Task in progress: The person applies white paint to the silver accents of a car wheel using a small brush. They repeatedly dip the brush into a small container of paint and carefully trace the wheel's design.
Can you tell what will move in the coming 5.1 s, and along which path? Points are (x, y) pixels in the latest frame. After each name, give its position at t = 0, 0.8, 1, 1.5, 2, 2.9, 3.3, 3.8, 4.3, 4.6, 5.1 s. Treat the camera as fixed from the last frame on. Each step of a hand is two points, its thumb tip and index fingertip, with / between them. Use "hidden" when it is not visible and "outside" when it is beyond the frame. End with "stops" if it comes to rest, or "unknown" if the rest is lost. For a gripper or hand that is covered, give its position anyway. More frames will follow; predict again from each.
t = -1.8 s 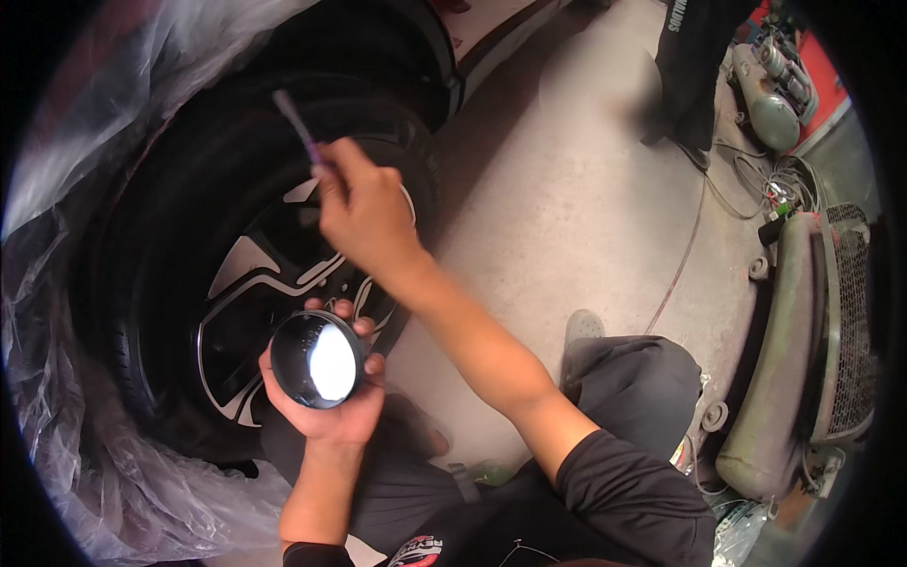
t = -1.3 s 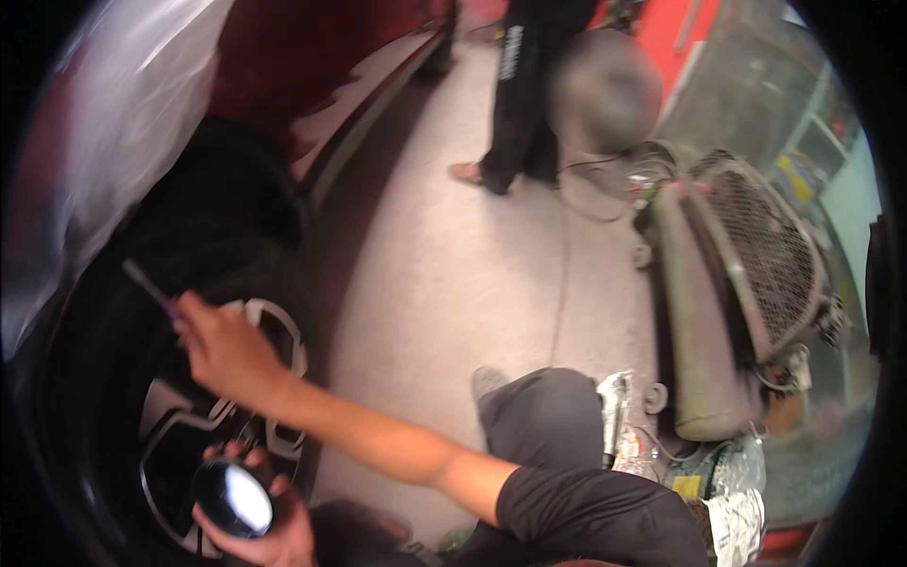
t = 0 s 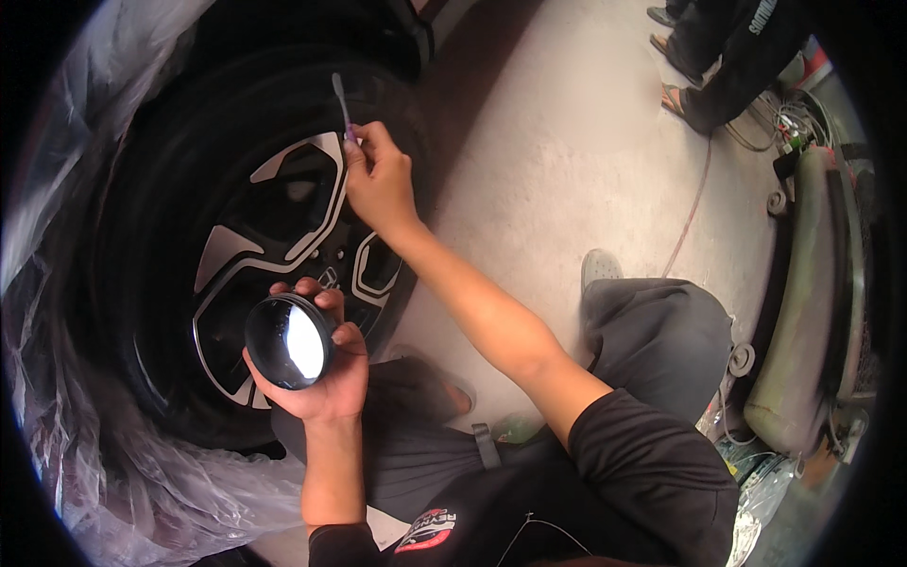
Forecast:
purple and grey toothbrush: (349, 129) (376, 123) (340, 137) (312, 139) (359, 119) (367, 158) (375, 160) (314, 175) (268, 202) (230, 274) (238, 291)
small round black container: (289, 342) (283, 339) (279, 339) (286, 340) (278, 347) (289, 331) (296, 326) (284, 331) (353, 341) (396, 332) (405, 320)
left hand: (243, 347)/(275, 285) (238, 352)/(266, 284) (236, 350)/(263, 282) (253, 346)/(273, 288) (243, 358)/(259, 292) (250, 343)/(277, 277) (256, 342)/(285, 271) (231, 339)/(265, 277) (288, 324)/(347, 278) (331, 300)/(401, 261) (339, 296)/(402, 261)
right hand: (352, 144)/(356, 137) (372, 136)/(376, 131) (345, 146)/(348, 140) (320, 160)/(319, 150) (360, 130)/(362, 125) (367, 162)/(370, 154) (375, 171)/(377, 164) (328, 188)/(328, 174) (280, 214)/(278, 203) (249, 282)/(234, 270) (246, 297)/(246, 289)

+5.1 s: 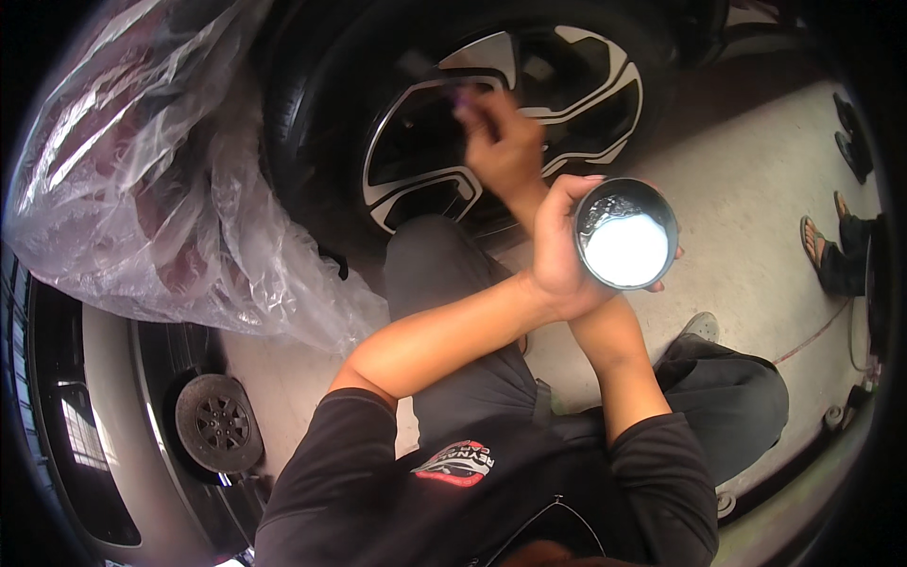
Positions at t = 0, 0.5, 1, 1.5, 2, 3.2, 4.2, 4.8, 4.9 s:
purple and grey toothbrush: (458, 98) (484, 86) (491, 66) (519, 37) (424, 90) (411, 106) hidden (374, 170) (374, 163)
small round black container: (625, 234) (622, 221) (626, 228) (555, 295) (553, 350) (566, 351) (568, 339) stops
left hand: (586, 170)/(657, 189) (577, 156)/(650, 176) (581, 156)/(666, 182) (519, 237)/(593, 243) (536, 316)/(572, 321) (546, 315)/(583, 317) (542, 310)/(580, 310) stops
right hand: (461, 109)/(467, 101) (480, 102)/(484, 96) (510, 73)/(519, 63) (520, 47)/(543, 43) (436, 83)/(454, 68) (452, 50)/(459, 49) (384, 151)/(386, 153) (394, 146)/(399, 148) (395, 133)/(400, 135)

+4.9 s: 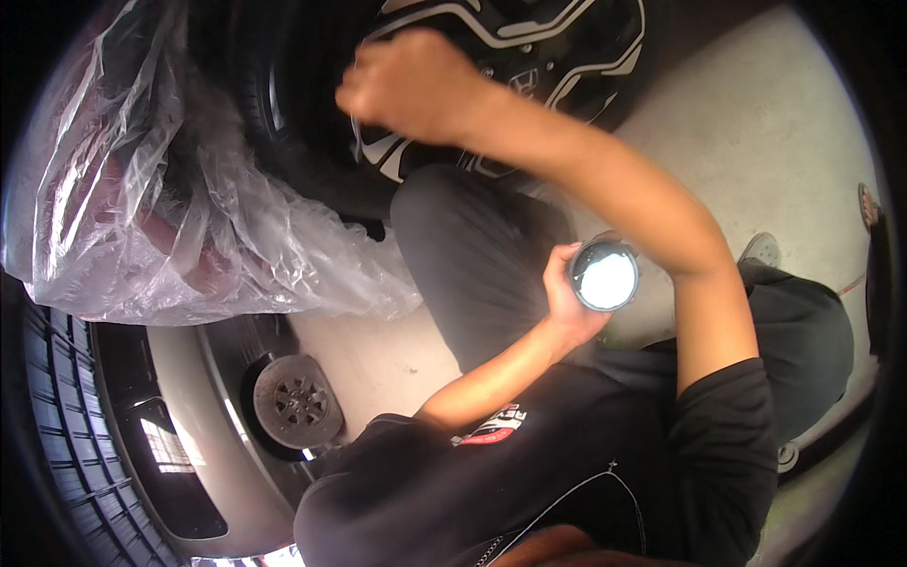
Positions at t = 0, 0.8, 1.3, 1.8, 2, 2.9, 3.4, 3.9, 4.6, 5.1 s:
purple and grey toothbrush: (357, 130) (376, 148) (369, 110) (386, 116) (433, 58) hidden outside outside (695, 55) (645, 88)
small round black container: (604, 275) (604, 270) (601, 279) (600, 276) (572, 252) outside (548, 13) (496, 33) (563, 17) (542, 19)
left hand: (571, 240)/(614, 237) (570, 236)/(614, 237) (570, 241)/(613, 243) (565, 239)/(595, 238) (538, 224)/(578, 213) outside outside outside outside (423, 12)/outside
right hand: (369, 96)/(375, 97) (379, 108)/(383, 110) (385, 95)/(390, 89) (396, 111)/(406, 95) (447, 61)/(466, 35) outside outside outside (744, 94)/(736, 63) (722, 146)/(700, 91)

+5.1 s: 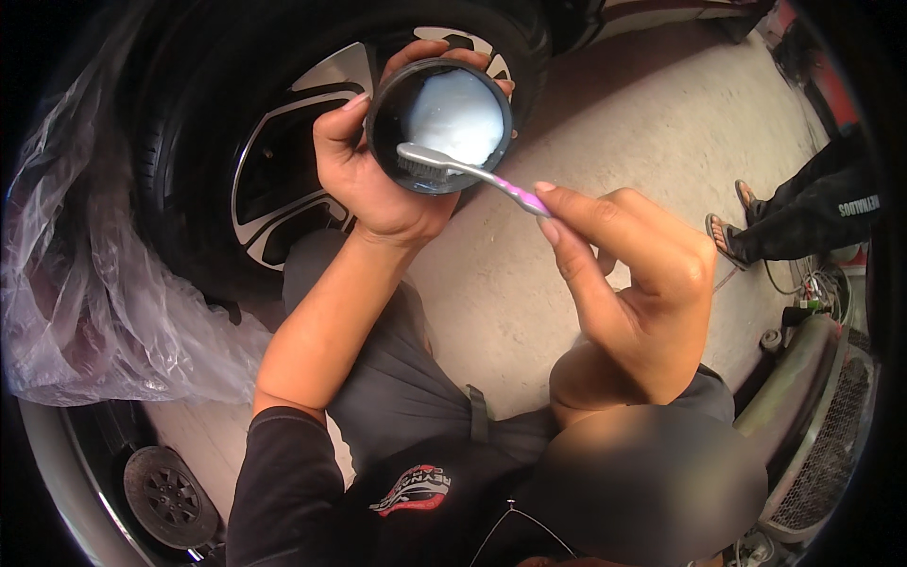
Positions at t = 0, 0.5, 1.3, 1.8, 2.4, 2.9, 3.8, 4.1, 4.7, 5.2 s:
purple and grey toothbrush: (517, 193) (494, 197) (579, 149) (581, 102) (538, 95) (530, 105) (532, 89) (537, 92) (518, 103) (517, 100)
small round black container: (439, 126) (436, 128) (429, 122) (386, 119) (400, 120) (398, 112) (422, 122) (437, 125) (442, 125) (422, 121)
left hand: (339, 102)/(430, 37) (335, 105)/(429, 40) (355, 100)/(434, 61) (322, 103)/(403, 59) (369, 113)/(420, 63) (394, 89)/(415, 57) (421, 101)/(438, 66) (437, 105)/(455, 75) (438, 106)/(460, 77) (427, 94)/(443, 69)
right hand: (576, 234)/(565, 195) (556, 236)/(545, 199) (607, 157)/(577, 149) (591, 116)/(573, 110) (539, 105)/(526, 101) (529, 117)/(524, 112) (532, 104)/(534, 91) (534, 108)/(537, 96) (512, 109)/(514, 105) (508, 108)/(517, 104)

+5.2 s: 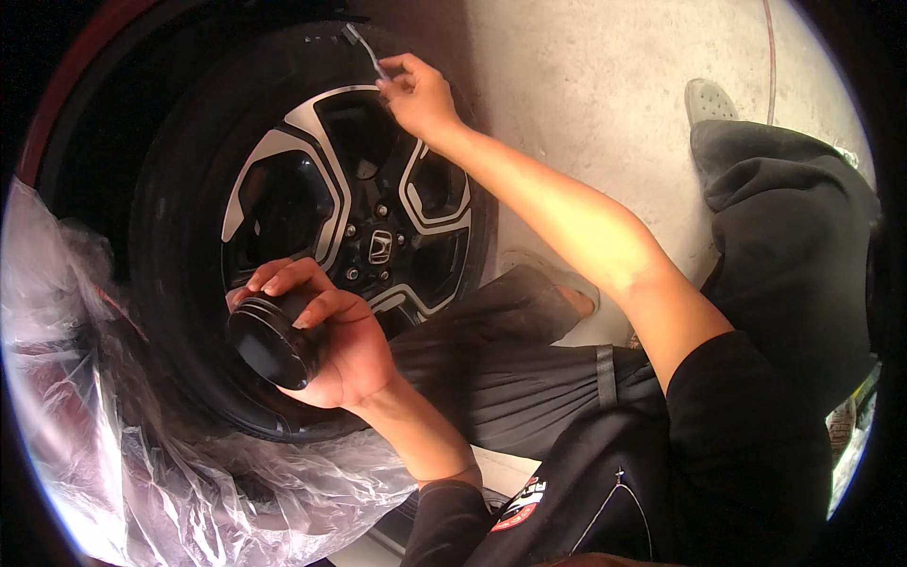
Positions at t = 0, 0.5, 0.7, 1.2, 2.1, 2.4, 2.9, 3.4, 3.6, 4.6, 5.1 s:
purple and grey toothbrush: (380, 71) (368, 81) (376, 100) (373, 63) (370, 55) (371, 102) (361, 83) (358, 63) (353, 83) (367, 112) (345, 53)
small round black container: (275, 340) (273, 345) (270, 356) (283, 355) (289, 353) (285, 347) (287, 350) (290, 355) (292, 341) (291, 338) (300, 340)
left hand: (251, 337)/(237, 299) (247, 343)/(234, 306) (246, 356)/(234, 317) (256, 358)/(242, 311) (264, 345)/(248, 312) (257, 355)/(245, 305) (260, 339)/(248, 308) (266, 358)/(251, 314) (261, 357)/(252, 301) (268, 338)/(257, 298) (269, 336)/(259, 298)
right hand: (383, 86)/(386, 71) (371, 100)/(375, 84) (381, 113)/(381, 97) (371, 85)/(372, 69) (374, 75)/(371, 62) (376, 113)/(371, 99) (368, 98)/(366, 83) (363, 83)/(359, 69) (364, 101)/(360, 86) (375, 120)/(371, 103) (348, 66)/(344, 54)

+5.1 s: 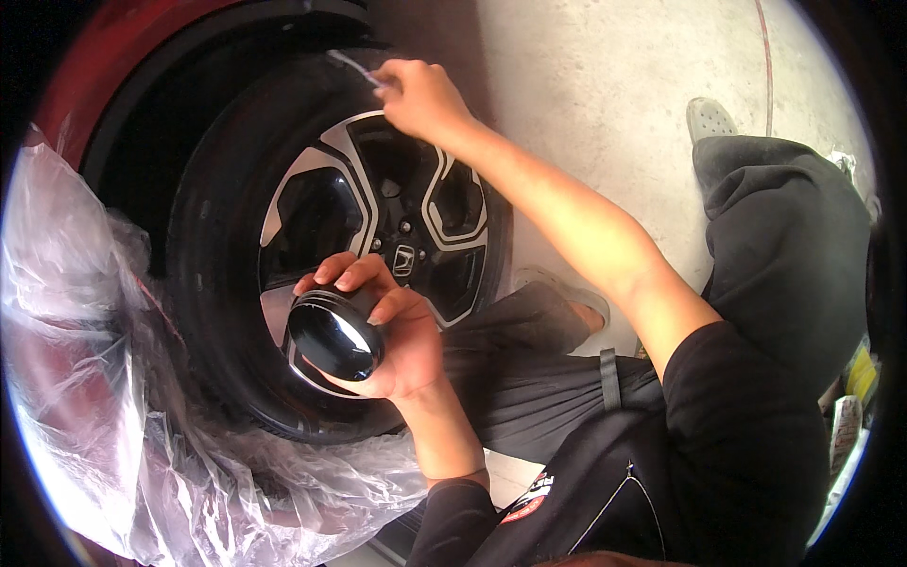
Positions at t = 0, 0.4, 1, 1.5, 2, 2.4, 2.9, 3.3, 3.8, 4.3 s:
purple and grey toothbrush: (373, 81) (378, 73) (367, 72) (334, 88) (387, 79) (387, 78) (408, 81) (345, 83) (333, 95) (324, 99)
left hand: (308, 328)/(300, 295) (318, 325)/(311, 285) (317, 318)/(314, 284) (314, 319)/(305, 276) (312, 312)/(306, 279) (310, 312)/(310, 282) (312, 314)/(309, 284) (310, 326)/(301, 287) stops
right hand: (376, 93)/(371, 81) (375, 91)/(368, 74) (368, 89)/(361, 77) (350, 104)/(344, 89) (382, 91)/(378, 79) (386, 83)/(384, 80) (408, 85)/(404, 86) (366, 99)/(360, 87) (352, 114)/(345, 99) (347, 117)/(339, 102)

